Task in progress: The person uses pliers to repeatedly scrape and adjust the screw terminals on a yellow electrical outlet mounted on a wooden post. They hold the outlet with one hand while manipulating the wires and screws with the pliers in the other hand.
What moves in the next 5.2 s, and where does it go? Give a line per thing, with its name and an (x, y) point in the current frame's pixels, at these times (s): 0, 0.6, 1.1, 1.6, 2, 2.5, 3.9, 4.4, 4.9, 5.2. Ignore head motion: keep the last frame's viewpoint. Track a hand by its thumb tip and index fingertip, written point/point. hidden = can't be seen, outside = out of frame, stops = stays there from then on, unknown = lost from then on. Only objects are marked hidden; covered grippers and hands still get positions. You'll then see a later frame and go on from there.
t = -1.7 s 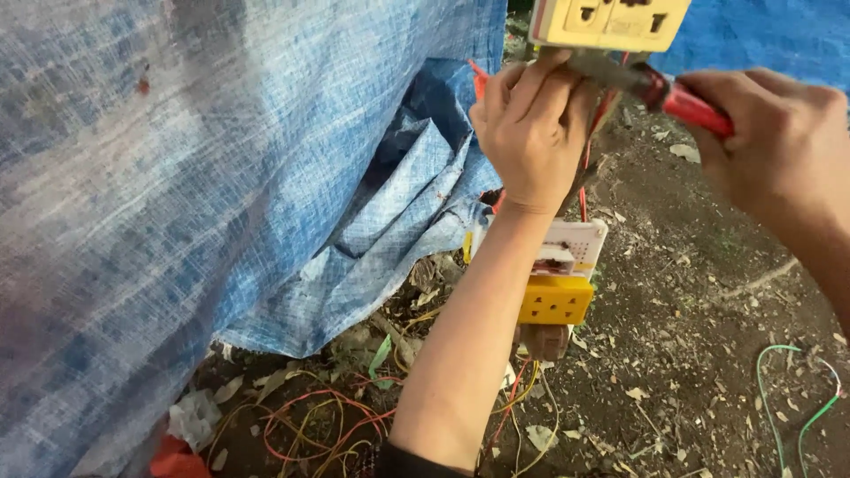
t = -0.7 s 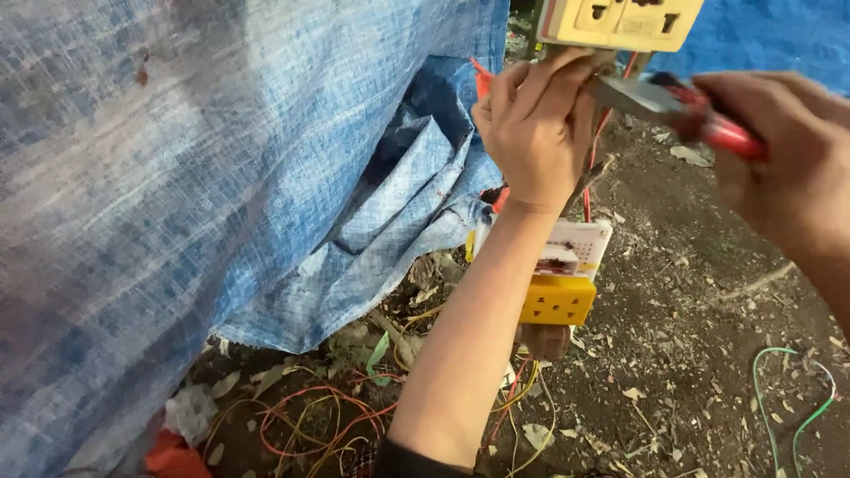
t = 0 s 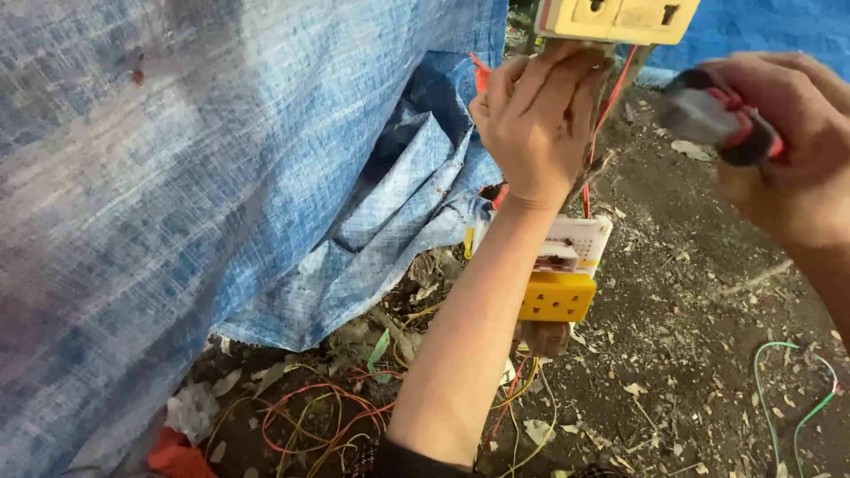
red-handled pliers: (724, 122) (729, 117) (649, 82) (736, 119) (652, 84) (732, 126) (647, 84) (731, 130) (789, 263) (646, 407)
left hand: (594, 66)/(598, 52) (596, 65)/(600, 52) (581, 73)/(580, 70) (597, 63)/(597, 50) (585, 69)/(585, 65) (593, 63)/(596, 53) (581, 69)/(585, 65) (597, 61)/(598, 47) (602, 72)/(593, 55) (613, 70)/(606, 51)
right hand: (699, 115)/(708, 69) (707, 112)/(719, 62) (686, 83)/(689, 67) (716, 135)/(721, 64) (676, 86)/(681, 62) (726, 118)/(735, 67) (681, 95)/(675, 67) (708, 104)/(730, 68) (802, 249)/(754, 248) (621, 387)/(621, 384)

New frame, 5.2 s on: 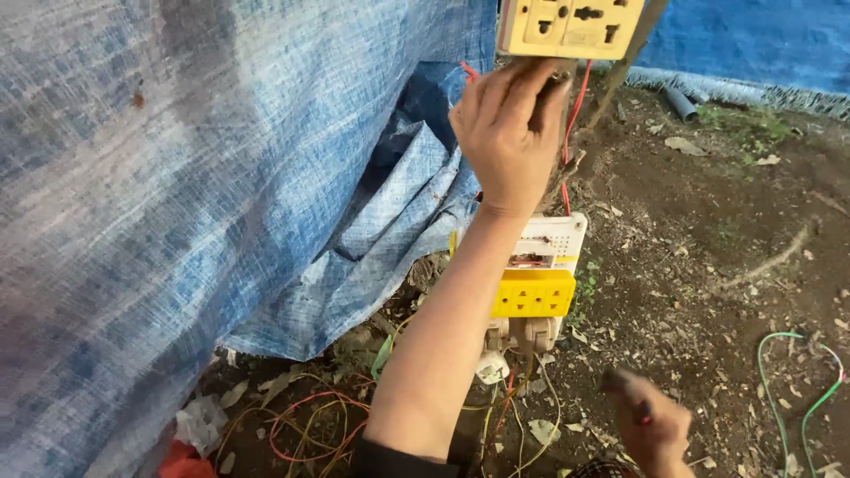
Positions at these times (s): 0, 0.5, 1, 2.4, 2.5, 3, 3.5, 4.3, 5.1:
red-handled pliers: (634, 401) (644, 442) (622, 427) (689, 347) (709, 308) (706, 46) (713, 19) (642, 108) (647, 111)
left hand: (564, 78)/(552, 61) (592, 81)/(591, 55) (574, 91)/(598, 64) (581, 84)/(583, 62) (584, 83)/(586, 62) (582, 89)/(585, 67) (583, 87)/(592, 68) (578, 84)/(576, 84) (577, 90)/(579, 86)
right hand: (609, 383)/(608, 380) (623, 442)/(625, 423) (603, 437)/(605, 426) (661, 347)/(661, 335) (678, 303)/(679, 288) (610, 65)/(696, 32) (599, 43)/outside (664, 117)/(667, 98) (673, 104)/(673, 84)

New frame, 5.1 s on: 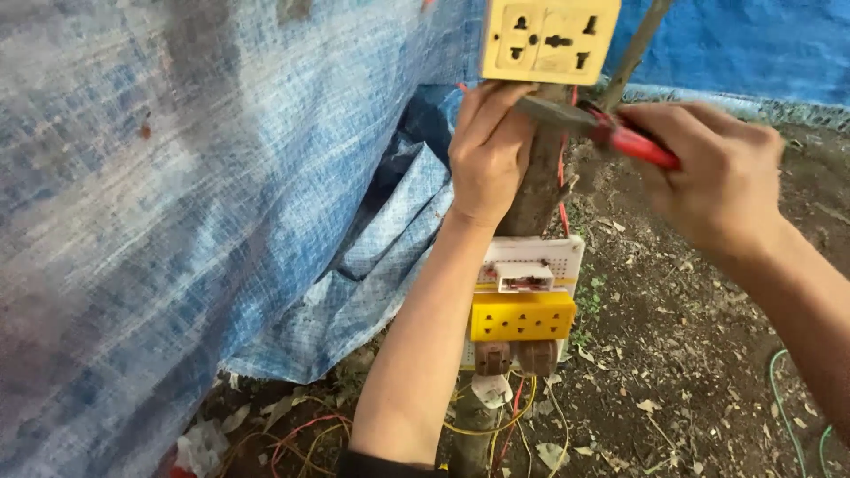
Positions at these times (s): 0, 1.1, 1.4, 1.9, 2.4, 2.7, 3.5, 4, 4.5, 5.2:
red-handled pliers: (606, 130) (607, 124) (613, 122) (648, 152) (626, 129) (624, 125) (612, 116) (679, 162) (614, 117) (659, 155)
right hand: (630, 123)/(627, 105) (644, 116)/(631, 103) (652, 119)/(635, 97) (625, 121)/(640, 101) (647, 115)/(638, 89) (643, 111)/(639, 92) (638, 116)/(634, 101) (645, 132)/(665, 110) (647, 111)/(634, 94) (664, 139)/(651, 109)

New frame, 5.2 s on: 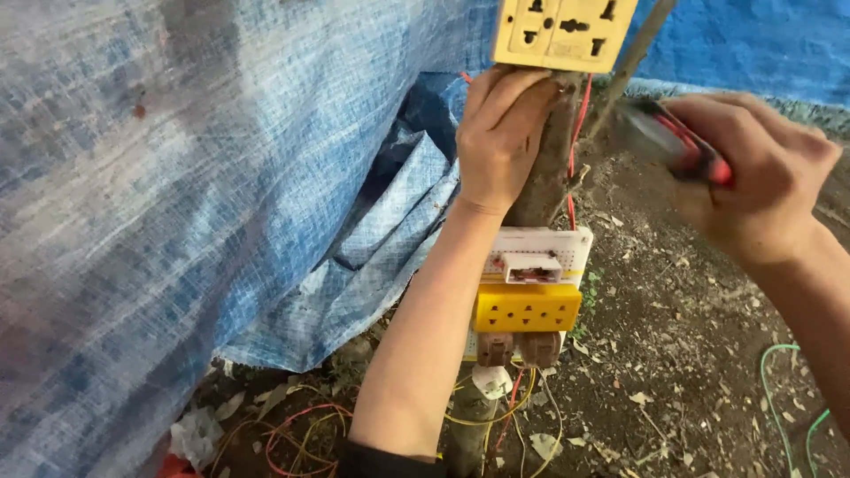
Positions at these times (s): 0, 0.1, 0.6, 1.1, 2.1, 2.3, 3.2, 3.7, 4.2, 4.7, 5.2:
red-handled pliers: (679, 146) (620, 109) (729, 277) (676, 398) (793, 353) (817, 170) (698, 18) (693, 22) (701, 107) (614, 125) (661, 174)
left hand: (551, 99)/(556, 83) (544, 91)/(552, 85) (555, 103)/(561, 87) (525, 88)/(502, 69) (567, 53)/(528, 11) (558, 56)/(513, 31) (566, 100)/(573, 61) (558, 89)/(570, 78) (563, 90)/(569, 84) (554, 93)/(562, 86) (556, 95)/(564, 83)
right hand: (684, 130)/(673, 98) (648, 125)/(645, 90) (689, 251)/(681, 261) (648, 405)/(643, 394) (695, 363)/(714, 331) (690, 218)/(686, 182) (617, 63)/(627, 39) (615, 67)/(623, 43) (646, 151)/(648, 131) (639, 141)/(640, 114) (640, 144)/(663, 117)

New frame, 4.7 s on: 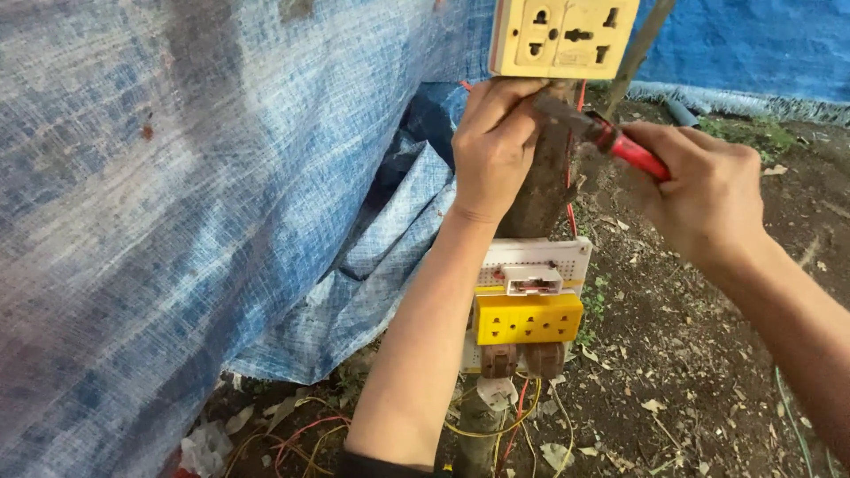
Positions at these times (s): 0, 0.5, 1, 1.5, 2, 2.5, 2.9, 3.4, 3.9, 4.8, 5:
red-handled pliers: (606, 135) (653, 185) (620, 122) (638, 143) (696, 145) (610, 117) (659, 140) (619, 115) (692, 193) (626, 126) (714, 147)
right hand: (631, 151)/(631, 124) (631, 156)/(652, 128) (650, 119)/(646, 104) (633, 139)/(636, 108) (678, 117)/(673, 106) (658, 127)/(640, 104) (669, 134)/(654, 99) (654, 115)/(646, 93) (639, 165)/(681, 131) (648, 119)/(640, 106) (695, 145)/(704, 100)

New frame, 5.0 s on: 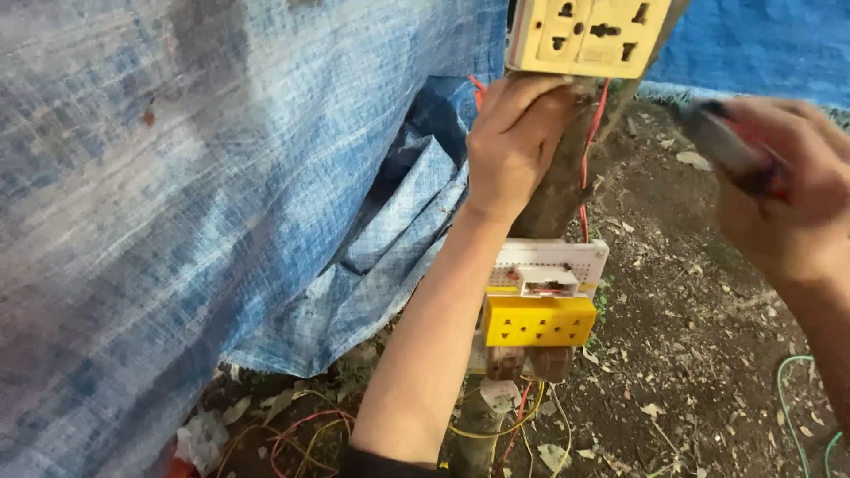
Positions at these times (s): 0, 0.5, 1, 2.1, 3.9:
red-handled pliers: (741, 151) (638, 124) (721, 155) (634, 111) (618, 455)
left hand: (571, 105)/(576, 96) (556, 111)/(564, 100) (567, 108)/(573, 100) (555, 104)/(558, 102) outside/(222, 475)
right hand: (720, 149)/(734, 102) (669, 110)/(667, 98) (716, 122)/(721, 104) (654, 109)/(657, 97) (605, 471)/(605, 460)

